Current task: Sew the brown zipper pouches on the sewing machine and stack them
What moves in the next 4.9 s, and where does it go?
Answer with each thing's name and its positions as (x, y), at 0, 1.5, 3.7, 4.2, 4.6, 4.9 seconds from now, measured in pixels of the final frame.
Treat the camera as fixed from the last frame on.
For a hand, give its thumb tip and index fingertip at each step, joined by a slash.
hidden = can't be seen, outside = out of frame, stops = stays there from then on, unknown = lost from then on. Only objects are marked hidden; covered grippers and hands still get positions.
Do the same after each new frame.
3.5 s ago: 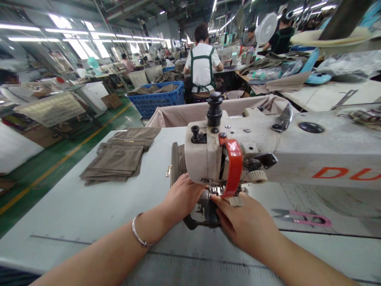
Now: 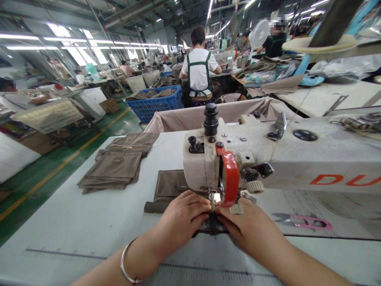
brown zipper pouch: (118, 160) (118, 160) (118, 160) (119, 158) (117, 155) (146, 254)
left hand: (210, 212)/(214, 209) (207, 199)/(211, 199) (56, 231)/(66, 213) (139, 171)/(134, 170) (131, 157)/(127, 156) (164, 219)/(166, 205)
right hand: (223, 215)/(215, 214) (222, 202)/(217, 203) unknown

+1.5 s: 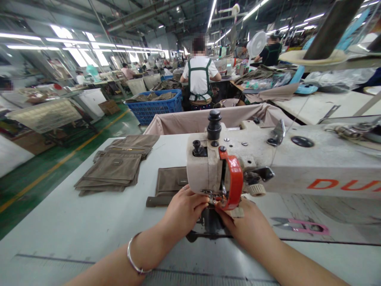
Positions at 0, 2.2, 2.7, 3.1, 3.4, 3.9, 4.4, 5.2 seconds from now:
brown zipper pouch: (117, 162) (117, 162) (118, 160) (116, 157) (145, 260) (156, 261) hidden outside
left hand: (206, 202)/(210, 203) (50, 235)/(61, 216) (137, 173)/(132, 172) (131, 159)/(126, 158) (163, 223)/(166, 209) (183, 260)/(188, 233) outside/(182, 280) outside

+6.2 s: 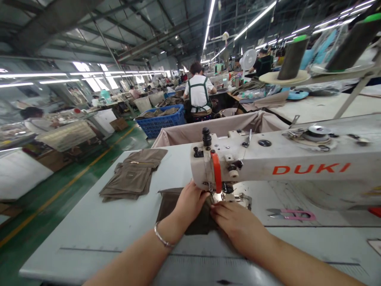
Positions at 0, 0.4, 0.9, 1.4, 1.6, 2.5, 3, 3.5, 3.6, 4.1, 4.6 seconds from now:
brown zipper pouch: (185, 211) (185, 212) (184, 208) (184, 209) (184, 208) (187, 204) (191, 208) (187, 204) (187, 204) (188, 196) (189, 195)
left hand: (206, 193)/(208, 191) (206, 207)/(214, 200) (207, 204)/(215, 200) (208, 206)/(216, 201) (207, 205)/(215, 201) (203, 229)/(216, 216) (198, 206)/(206, 205) (213, 226)/(223, 216) (211, 224)/(222, 215) (211, 219)/(219, 216) (209, 216)/(216, 215)
right hand: (219, 220)/(210, 215) (219, 227)/(209, 217) (216, 221)/(210, 216) (218, 225)/(210, 220) (220, 227)/(210, 220) (235, 210)/(231, 206) (222, 231)/(215, 228) (220, 238)/(220, 244) (220, 238)/(218, 244) (224, 231)/(220, 238) (229, 222)/(224, 228)

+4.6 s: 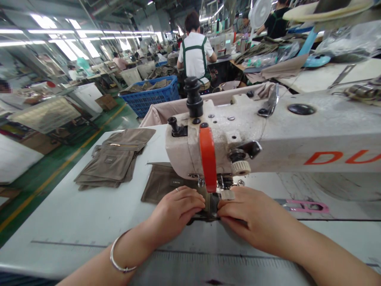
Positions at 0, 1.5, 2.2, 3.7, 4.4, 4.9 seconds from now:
brown zipper pouch: (174, 187) (172, 182) (172, 182) (173, 185) (173, 179) (173, 180)
left hand: (200, 208)/(208, 207) (199, 198)/(204, 199) (200, 199)/(207, 200) (202, 211)/(212, 208) (206, 202)/(212, 202) (205, 204)/(212, 204)
right hand: (223, 215)/(218, 221) (222, 204)/(216, 208) (223, 205)/(210, 200) (215, 221)/(208, 216) (222, 216)/(209, 208) (225, 212)/(211, 208)

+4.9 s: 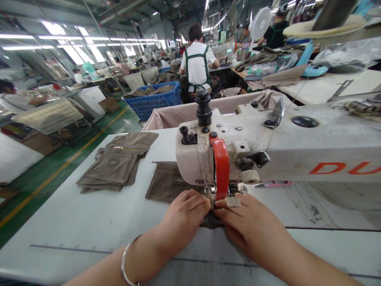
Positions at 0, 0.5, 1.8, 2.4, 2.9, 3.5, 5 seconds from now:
brown zipper pouch: (176, 185) (176, 182) (175, 173) (182, 240) (182, 241) (193, 243) (191, 234)
left hand: (208, 210)/(215, 210) (205, 206)/(214, 208) (201, 190)/(207, 191) (202, 209)/(216, 209) (205, 212)/(210, 209) (210, 220)/(213, 216) outside
right hand: (228, 219)/(214, 214) (230, 218)/(213, 209) (226, 214)/(213, 208) (225, 221)/(210, 216) (222, 233)/(205, 224) (224, 235)/(217, 235) outside

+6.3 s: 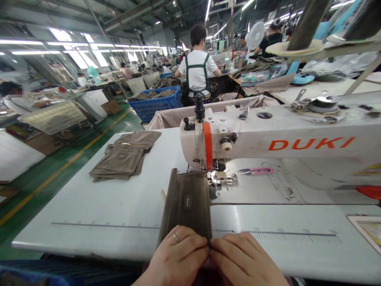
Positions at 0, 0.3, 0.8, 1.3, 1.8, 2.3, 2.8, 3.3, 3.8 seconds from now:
brown zipper pouch: (188, 207) (188, 199) (188, 183) (186, 169) (181, 161) (180, 160) (178, 206) (179, 200) (179, 181)
left hand: (203, 253)/(210, 257) (204, 241)/(212, 246) (203, 211)/(211, 212) (203, 188)/(208, 189) (201, 177)/(205, 178) (200, 175)/(205, 177) (209, 233)/(210, 202) (203, 220)/(212, 204) (201, 198)/(209, 186)
right hand: (222, 262)/(210, 254) (219, 247)/(209, 240) (219, 221)/(207, 213) (217, 198)/(206, 191) (216, 191)/(208, 187) (215, 191)/(208, 188) (221, 198)/(211, 199) (221, 201)/(209, 199) (220, 197)/(209, 191)

